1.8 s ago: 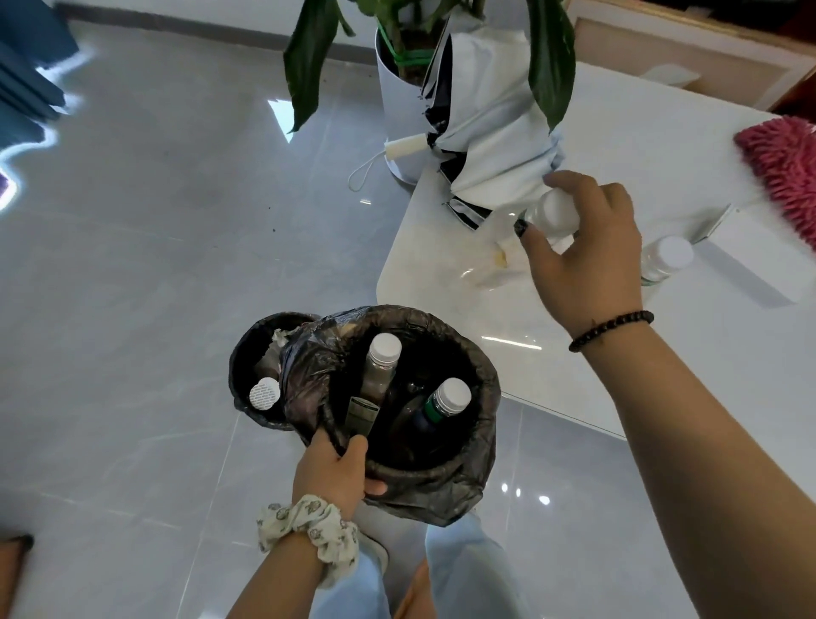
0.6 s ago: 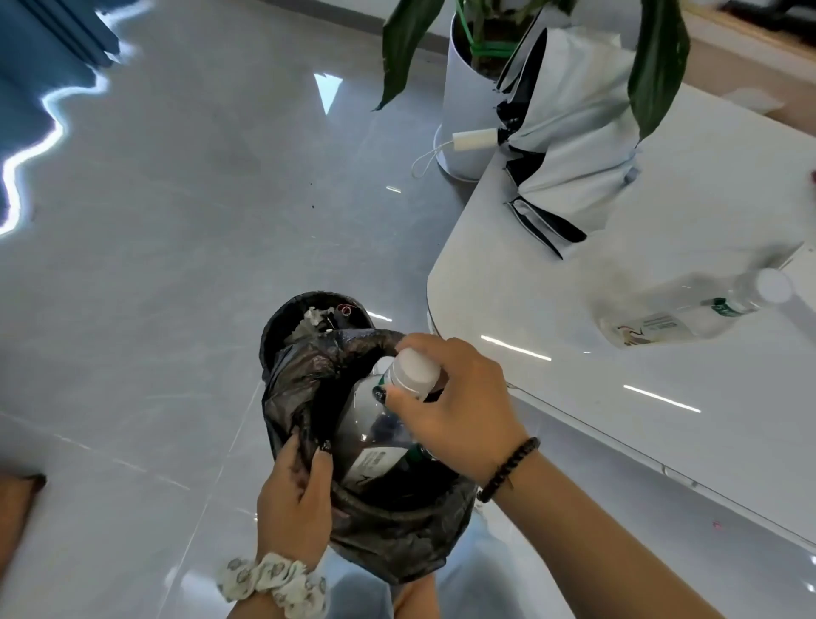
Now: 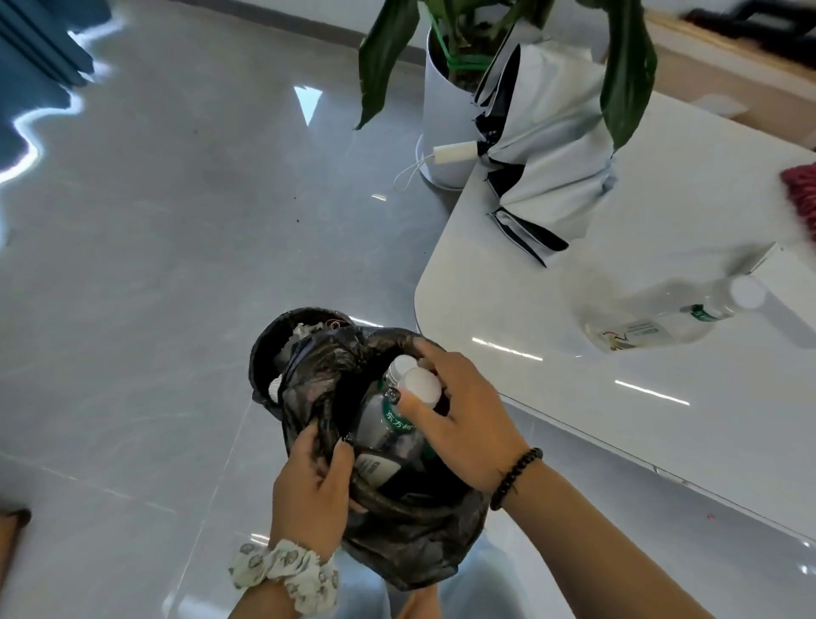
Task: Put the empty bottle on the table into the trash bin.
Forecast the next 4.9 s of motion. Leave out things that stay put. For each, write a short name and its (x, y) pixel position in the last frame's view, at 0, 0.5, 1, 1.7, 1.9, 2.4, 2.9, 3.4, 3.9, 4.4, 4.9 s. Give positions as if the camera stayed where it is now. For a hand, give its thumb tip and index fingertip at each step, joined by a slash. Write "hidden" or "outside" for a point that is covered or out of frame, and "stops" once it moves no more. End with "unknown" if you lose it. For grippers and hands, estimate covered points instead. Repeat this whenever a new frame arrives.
black-lined trash bin with bottles: (380, 453) (484, 391) (456, 394) (400, 436) (364, 460) (241, 492) (108, 553) (66, 551) (130, 448) (133, 426) (127, 421)
black-lined trash bin with wrappers: (288, 351) (288, 351) (288, 351) (288, 351) (288, 351) (288, 351) (288, 351) (288, 351) (288, 351) (288, 351) (274, 367)
clear plastic bottle with white cap: (391, 428) (473, 383) (438, 399) (381, 436) (347, 461) (230, 486) (93, 548) (62, 540) (120, 454) (124, 426) (115, 430)
clear plastic bottle with white cap: (663, 316) (663, 316) (696, 304) (507, 339) (428, 363) (216, 411) (43, 454) (66, 458) (77, 354) (181, 342) (170, 360)
left hand: (344, 436)/(342, 417) (425, 381)/(425, 363) (415, 428)/(394, 401) (350, 466)/(325, 450) (312, 492)/(285, 477) (193, 522)/(175, 511) (44, 593)/(27, 570) (1, 581)/outside (82, 497)/(57, 493) (83, 461)/(67, 464) (91, 460)/(76, 460)
right hand: (391, 392)/(399, 341) (672, 302)/(686, 269) (737, 285)/(769, 247) (575, 303)/(587, 228) (466, 318)/(467, 235) (210, 382)/(198, 330) outside (50, 425)/(13, 379) (39, 319)/(13, 254) (100, 304)/(77, 260) (185, 326)/(178, 318)

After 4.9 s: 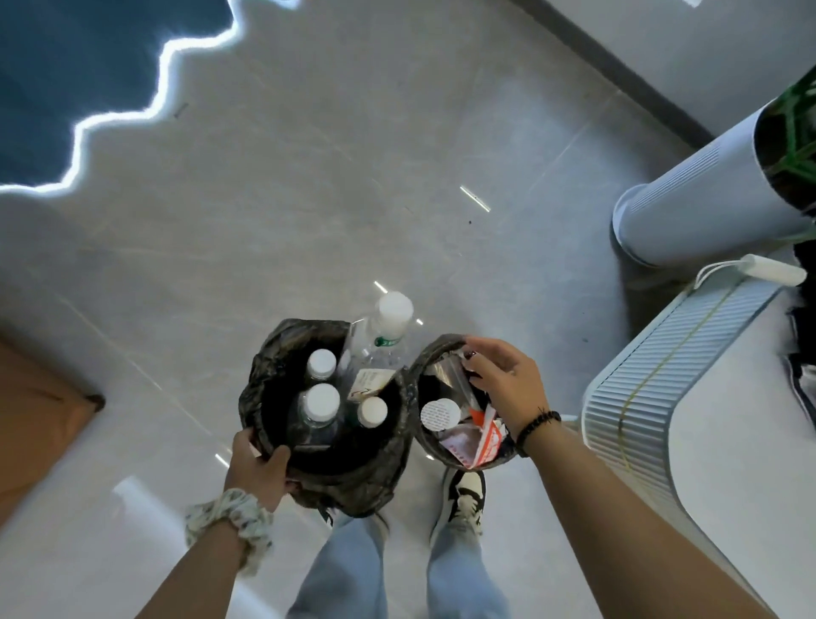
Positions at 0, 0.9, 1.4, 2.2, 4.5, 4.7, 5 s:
black-lined trash bin with bottles: (329, 415) (348, 388) (333, 381) outside hidden outside outside
black-lined trash bin with wrappers: (464, 403) (482, 405) (498, 379) (457, 194) hidden (582, 69) (559, 109)
clear plastic bottle with white cap: (316, 420) (338, 394) (319, 386) outside hidden outside outside
clear plastic bottle with white cap: (371, 354) (360, 329) (358, 309) outside hidden outside outside
left hand: (291, 449)/(269, 438) (330, 418)/(310, 416) (295, 421)/(281, 408) outside unknown
right hand: (469, 361)/(462, 346) (440, 445)/(438, 439) (484, 454)/(486, 448) (429, 293)/(429, 271) unknown

